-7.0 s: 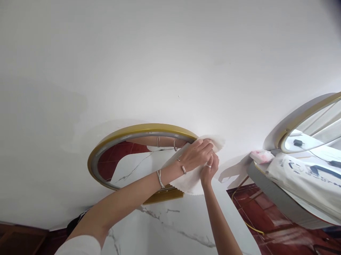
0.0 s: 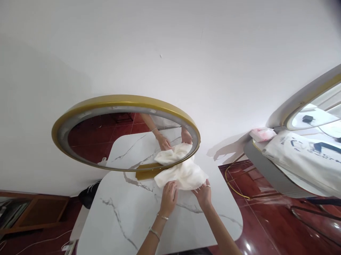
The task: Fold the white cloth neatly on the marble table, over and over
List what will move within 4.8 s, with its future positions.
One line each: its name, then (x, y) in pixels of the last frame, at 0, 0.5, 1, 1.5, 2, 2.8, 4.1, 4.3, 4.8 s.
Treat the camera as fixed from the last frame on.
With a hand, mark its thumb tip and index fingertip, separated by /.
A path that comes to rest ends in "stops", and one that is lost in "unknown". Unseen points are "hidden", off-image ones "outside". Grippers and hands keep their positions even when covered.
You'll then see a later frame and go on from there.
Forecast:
white cloth with scalloped edges: (182, 176) (187, 176) (196, 189) (204, 201) (205, 201) (201, 198) (198, 188) (202, 199) (199, 181)
left hand: (176, 189)/(178, 185) (167, 187)/(166, 186) unknown
right hand: (202, 178)/(196, 178) (209, 177)/(212, 176) unknown

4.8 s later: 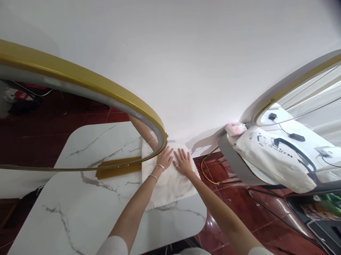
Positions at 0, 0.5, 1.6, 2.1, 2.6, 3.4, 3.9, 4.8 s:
white cloth with scalloped edges: (170, 177) (173, 188) (169, 203) (156, 203) (111, 215) (125, 211) (94, 223) (110, 220)
left hand: (170, 156)/(172, 149) (171, 189)/(172, 177) (148, 178)/(146, 171) (143, 180)/(136, 171) (103, 190)/(100, 180) (129, 227)/(129, 209) (96, 231)/(93, 214) (110, 201)/(104, 189)
right hand: (174, 161)/(175, 152) (182, 183)/(183, 171) (178, 191)/(181, 178) (157, 180)/(158, 167) (116, 192)/(116, 177) (135, 222)/(135, 204) (107, 233)/(108, 213) (118, 195)/(119, 182)

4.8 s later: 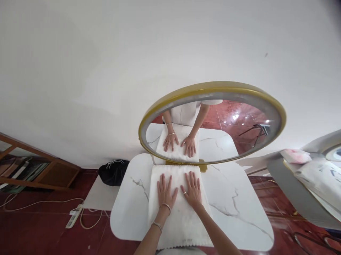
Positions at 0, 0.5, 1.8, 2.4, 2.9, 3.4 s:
white cloth with scalloped edges: (179, 204) (151, 198) (151, 213) (145, 194) (153, 208) (202, 207)
left hand: (175, 188)/(171, 176) (148, 172)/(145, 165) (141, 223)/(143, 207) (135, 195)/(136, 184) (134, 184)/(133, 183) (210, 201)/(213, 201)
right hand: (182, 185)/(187, 174) (160, 176)/(162, 165) (146, 222)/(150, 204) (141, 196)/(145, 183) (151, 215)/(153, 200) (194, 198)/(198, 187)

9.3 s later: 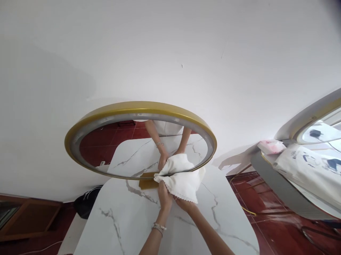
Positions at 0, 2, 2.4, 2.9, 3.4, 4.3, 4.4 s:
white cloth with scalloped edges: (183, 184) outside (212, 229) (217, 224) (213, 219) (204, 196) (205, 196)
left hand: (170, 183)/(170, 178) (217, 225)/(222, 223) (184, 194)/(181, 188) (188, 190)/(188, 184) (183, 187)/(182, 182) unknown

